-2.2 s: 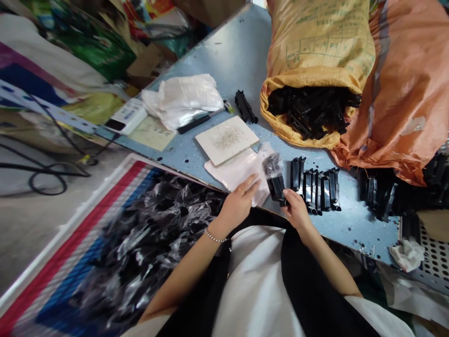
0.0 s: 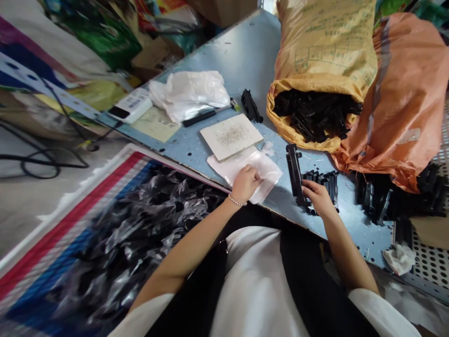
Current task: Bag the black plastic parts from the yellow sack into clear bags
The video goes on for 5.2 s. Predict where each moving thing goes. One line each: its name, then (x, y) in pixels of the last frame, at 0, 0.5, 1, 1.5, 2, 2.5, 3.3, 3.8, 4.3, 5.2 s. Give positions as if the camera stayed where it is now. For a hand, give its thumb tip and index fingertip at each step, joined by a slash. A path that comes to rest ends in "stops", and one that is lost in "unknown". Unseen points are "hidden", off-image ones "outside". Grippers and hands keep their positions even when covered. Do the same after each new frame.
pair of black plastic parts: (296, 174) (278, 191) (280, 184) (239, 184) hidden hidden hidden hidden hidden hidden
pair of black plastic parts: (311, 180) (311, 180) (311, 180) (311, 180) (304, 197) (299, 190) (281, 182) (272, 183) hidden hidden
pair of black plastic parts: (323, 182) (323, 182) (323, 182) (323, 182) (323, 182) (323, 182) (323, 182) (323, 182) (322, 194) (292, 189)
clear plastic bag: (261, 178) (260, 180) (267, 172) (240, 178) hidden hidden hidden hidden hidden hidden
clear plastic bag: hidden hidden hidden hidden (252, 176) (259, 177) (264, 169) (265, 172) hidden hidden
left hand: (264, 179)/(261, 182) (250, 173)/(255, 169) (255, 197)/(269, 185) (241, 213)/(247, 202) (187, 190)/(186, 190) (258, 174)/(255, 176) (261, 196)/(275, 183) (272, 215)/(284, 202) (144, 208)/(140, 214) (261, 177)/(254, 172)
right hand: (299, 187)/(296, 186) (278, 202)/(274, 203) (278, 197)/(274, 200) (273, 208)/(266, 200) (308, 183)/(302, 180) (304, 198)/(303, 199) (278, 197)/(275, 197) (275, 205)/(272, 201) (323, 203)/(327, 202) (292, 200)/(289, 204)

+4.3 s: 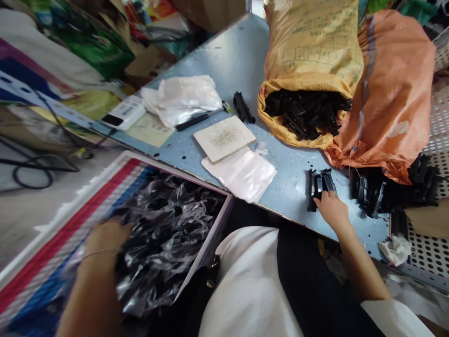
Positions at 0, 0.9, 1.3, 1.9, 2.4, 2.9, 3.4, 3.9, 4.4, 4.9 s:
pair of black plastic parts: (314, 189) (280, 183) (267, 187) (262, 175) hidden hidden hidden hidden hidden hidden
pair of black plastic parts: (328, 183) (328, 183) (328, 183) (328, 183) (329, 189) (308, 188) (273, 192) (265, 180) (247, 178) hidden
clear plastic bag: (246, 174) (252, 175) (251, 179) (264, 170) hidden hidden hidden hidden hidden hidden
clear plastic bag: hidden hidden hidden hidden (247, 174) (251, 175) (253, 178) (256, 177) (250, 172) hidden
left hand: (139, 212)/(136, 218) (254, 175)/(247, 171) (240, 172)/(247, 171) (267, 212)/(278, 200) (135, 219)/(125, 228) (256, 181)/(255, 184) (245, 175)/(251, 174) (245, 183)/(254, 166) (251, 212)/(261, 200) unknown
right hand: (317, 198)/(322, 198) (285, 196)/(283, 201) (273, 198)/(267, 200) (268, 203)/(266, 200) (331, 185)/(332, 182) (315, 194)/(310, 189) (280, 205)/(279, 206) (268, 190)/(261, 189) (263, 205)/(260, 198) (296, 155)/(292, 148)

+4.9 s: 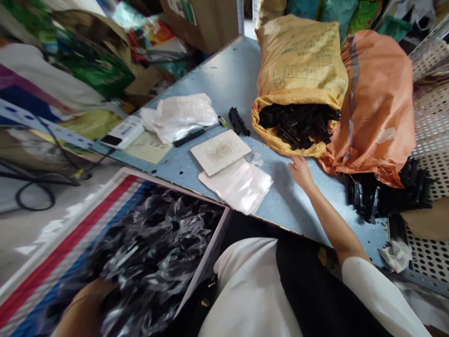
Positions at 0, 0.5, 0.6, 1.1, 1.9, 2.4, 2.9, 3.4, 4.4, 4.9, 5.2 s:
pair of black plastic parts: hidden hidden (276, 161) (318, 173) (322, 172) (316, 172) (320, 187) (322, 198) stops
pair of black plastic parts: hidden hidden hidden hidden hidden hidden hidden (301, 144) (287, 172) (293, 198) (298, 200)
pair of black plastic parts: hidden hidden hidden hidden hidden hidden hidden hidden (315, 141) (314, 138) (292, 166)

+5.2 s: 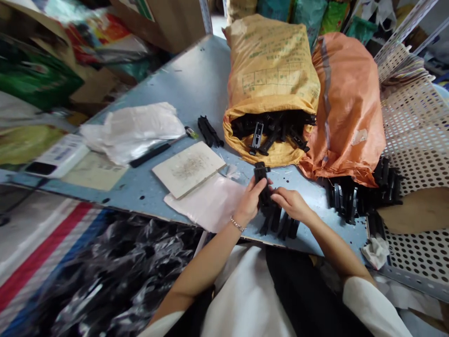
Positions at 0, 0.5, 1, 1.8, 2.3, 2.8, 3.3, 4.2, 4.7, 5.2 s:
pair of black plastic parts: (262, 185) (257, 199) (250, 197) (279, 214) stops
pair of black plastic parts: hidden hidden hidden hidden (253, 195) (261, 211) stops
pair of black plastic parts: (270, 138) (270, 138) (270, 138) (270, 138) (270, 138) (269, 139) (260, 175) (246, 214) (254, 214) (241, 224)
clear plastic bag: hidden hidden hidden hidden hidden hidden hidden (211, 207) (221, 203) (220, 209)
left hand: (264, 180)/(266, 178) (261, 179)/(263, 186) (256, 191)/(250, 181) unknown
right hand: (274, 191)/(276, 192) (264, 206)/(268, 201) (267, 187)/(270, 193) (282, 189)/(279, 187) (259, 220)/(261, 210) (264, 152)/(267, 151) (267, 187)/(267, 171) (253, 239)/(258, 236) (263, 227)/(258, 224) (261, 227)/(248, 234)

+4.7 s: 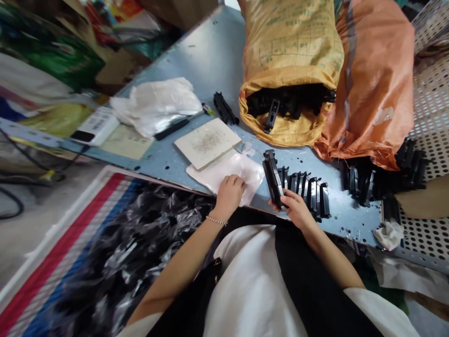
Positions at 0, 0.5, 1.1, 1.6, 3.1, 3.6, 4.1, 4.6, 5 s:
pair of black plastic parts: (284, 180) (284, 180) (284, 180) (284, 180) (284, 180) (284, 180) (284, 180) (274, 191) (273, 171)
pair of black plastic parts: (274, 180) (262, 189) (249, 190) (244, 190) (246, 186) (242, 189) (142, 213) (98, 240) hidden
clear plastic bag: (239, 176) (237, 181) (238, 183) (237, 184) (245, 175) (248, 180) (153, 203) (106, 234) hidden
left hand: (249, 184)/(246, 185) (241, 178)/(237, 180) (232, 181)/(239, 170) (229, 177)/(236, 168) (237, 211)/(244, 197) (250, 213)/(252, 210) (159, 219)/(152, 208) (117, 232)/(118, 235) (246, 181)/(246, 183)
right hand: (279, 198)/(274, 196) (278, 198)/(265, 204) (267, 197)/(253, 206) (263, 196)/(247, 204) (263, 195)/(257, 199) (257, 200)/(255, 202) (266, 192)/(255, 188) (284, 176)/(273, 174) (281, 183)/(278, 182)

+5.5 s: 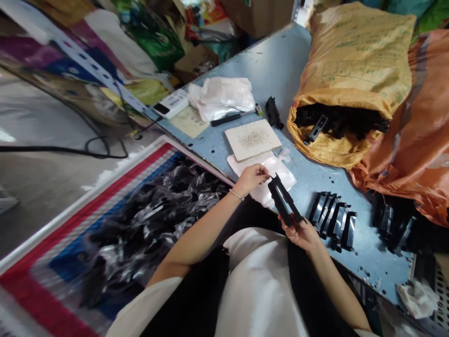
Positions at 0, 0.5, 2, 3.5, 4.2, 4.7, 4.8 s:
pair of black plastic parts: (334, 222) (334, 222) (334, 222) (334, 222) (334, 222) (330, 216) (328, 211)
pair of black plastic parts: (321, 212) (321, 212) (317, 214) (283, 194) (194, 191) hidden hidden
pair of black plastic parts: (285, 201) (291, 186) hidden hidden hidden hidden hidden
clear plastic bag: (268, 183) (275, 172) hidden hidden hidden hidden hidden
clear plastic bag: hidden hidden (265, 178) (273, 181) (189, 185) hidden hidden
left hand: (270, 176)/(266, 176) (273, 193)/(286, 183) unknown
right hand: (293, 217)/(287, 216) (289, 203)/(288, 197) (324, 201)/(318, 194) (284, 203)/(275, 204) (310, 212)/(303, 202) (332, 222)/(339, 220) (330, 221)/(335, 215)

